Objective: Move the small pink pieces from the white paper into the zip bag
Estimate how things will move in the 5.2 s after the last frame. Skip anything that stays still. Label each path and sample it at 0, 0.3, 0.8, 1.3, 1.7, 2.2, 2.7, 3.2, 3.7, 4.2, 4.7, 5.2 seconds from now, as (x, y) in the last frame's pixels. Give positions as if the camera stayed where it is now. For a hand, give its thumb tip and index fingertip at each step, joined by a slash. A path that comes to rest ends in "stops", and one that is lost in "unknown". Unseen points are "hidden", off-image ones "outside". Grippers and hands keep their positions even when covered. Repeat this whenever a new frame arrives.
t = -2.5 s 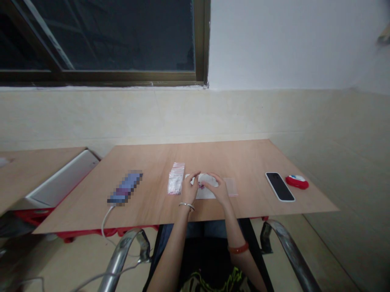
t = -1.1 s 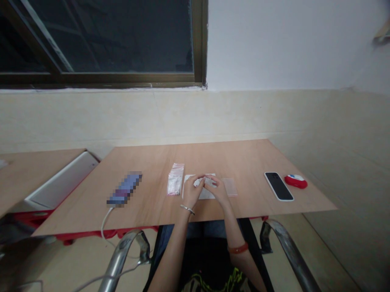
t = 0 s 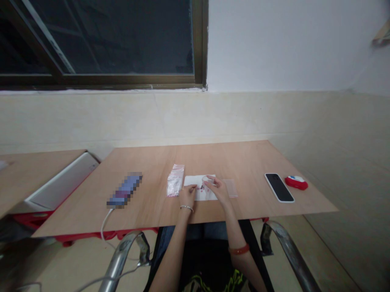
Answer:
left hand: (195, 188)/(197, 185) (196, 189)/(198, 186) (202, 177)/(201, 174) (199, 187)/(202, 183) (199, 190)/(201, 187) (199, 177)/(198, 173) (199, 181)/(201, 176) (201, 191)/(203, 189) (197, 181)/(197, 179) (202, 181)/(203, 177) (199, 190)/(201, 187) (199, 179)/(198, 175)

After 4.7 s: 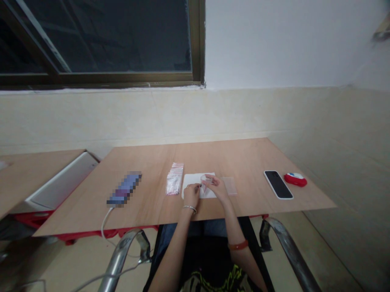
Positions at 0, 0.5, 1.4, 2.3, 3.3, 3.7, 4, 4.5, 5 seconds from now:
left hand: (199, 188)/(201, 185) (198, 178)/(197, 173) (201, 187)/(203, 182) (205, 178)/(205, 175) (196, 174)/(196, 176) (195, 173)/(196, 176) (199, 176)/(200, 175) stops
right hand: (204, 182)/(205, 176) (205, 184)/(205, 177) (210, 180)/(212, 174) (205, 182)/(207, 175) (208, 173)/(206, 175) (205, 175)/(204, 175) (205, 175)/(202, 175) (204, 175)/(201, 176) (207, 173)/(204, 177)

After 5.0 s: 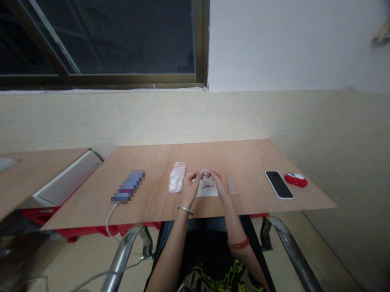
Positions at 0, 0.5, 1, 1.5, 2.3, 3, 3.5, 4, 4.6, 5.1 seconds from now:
small clear zip bag: (206, 174) (204, 177) (200, 178) (180, 188) (177, 187) stops
small clear zip bag: (232, 185) (232, 185) (232, 185) (232, 185) (232, 185) (224, 184) (227, 186) (226, 187) (219, 186) (218, 185)
left hand: (202, 173)/(204, 175) (202, 173)/(205, 178) (195, 173)/(199, 178) (181, 190)/(182, 189) (170, 189)/(170, 181) (217, 191)/(219, 185) (227, 199)/(231, 195) (223, 193)/(228, 187) (215, 185)/(214, 186) (218, 185)/(214, 187)
right hand: (210, 171)/(207, 175) (205, 175)/(204, 174) (205, 173)/(200, 175) (193, 181)/(191, 178) (184, 189)/(181, 193) (223, 180)/(222, 178) (230, 177)/(229, 178) (228, 183)/(229, 184) (218, 178)/(218, 186) (216, 180)/(217, 185)

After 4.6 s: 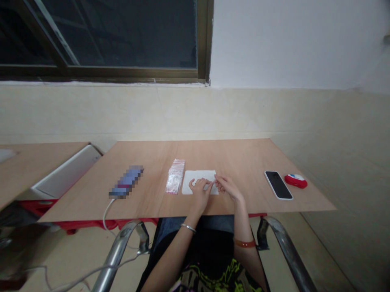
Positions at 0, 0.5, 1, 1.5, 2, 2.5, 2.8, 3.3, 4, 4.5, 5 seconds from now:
small clear zip bag: (216, 185) (215, 184) (213, 183) (212, 182) (208, 182) (206, 181) (206, 181) (218, 174) (218, 172) (216, 174) (210, 177)
left hand: (213, 183)/(212, 185) (217, 184)/(212, 186) (213, 177)/(213, 189) (211, 177)/(210, 189) (205, 178)/(204, 184) (210, 185)/(208, 178) (206, 186)/(205, 177) (201, 181)/(202, 177) (205, 184)/(208, 183) (207, 183)/(210, 182) (206, 170)/(204, 165)
right hand: (216, 176)/(216, 184) (215, 178)/(215, 184) (213, 175)/(212, 185) (211, 176)/(213, 186) (210, 178)/(213, 186) (210, 179)/(210, 182) (207, 192)/(206, 175) (213, 177)/(220, 168) (214, 175)/(220, 167) (212, 176)/(219, 168) (208, 179)/(214, 170)

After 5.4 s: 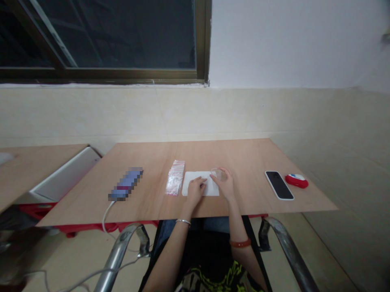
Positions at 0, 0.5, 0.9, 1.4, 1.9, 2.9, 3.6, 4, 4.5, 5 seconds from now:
small clear zip bag: (217, 174) (214, 175) (210, 177) (214, 175) (213, 175) (208, 178) (211, 178) (210, 178) (207, 178) (210, 177)
left hand: (205, 184)/(207, 180) (206, 185)/(208, 184) (203, 172)/(202, 168) (203, 182)/(203, 178) (203, 186)/(206, 184) (200, 181)/(200, 176) (201, 187)/(205, 185) (199, 185)/(201, 180) (201, 173)/(201, 165) (201, 182)/(201, 178)
right hand: (213, 175)/(219, 169) (211, 177)/(217, 170) (208, 180)/(213, 172) (211, 177)/(216, 171) (210, 177)/(215, 171) (206, 180)/(208, 174) (208, 178)/(212, 172) (207, 179)/(211, 173) (204, 182)/(207, 174) (208, 178)/(211, 172)

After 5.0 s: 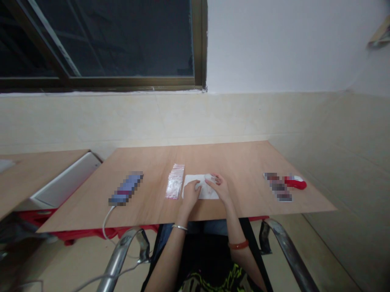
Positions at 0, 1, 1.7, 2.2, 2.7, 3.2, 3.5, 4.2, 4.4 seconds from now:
left hand: (201, 185)/(201, 181) (198, 178)/(197, 171) (197, 191)/(198, 189) unknown

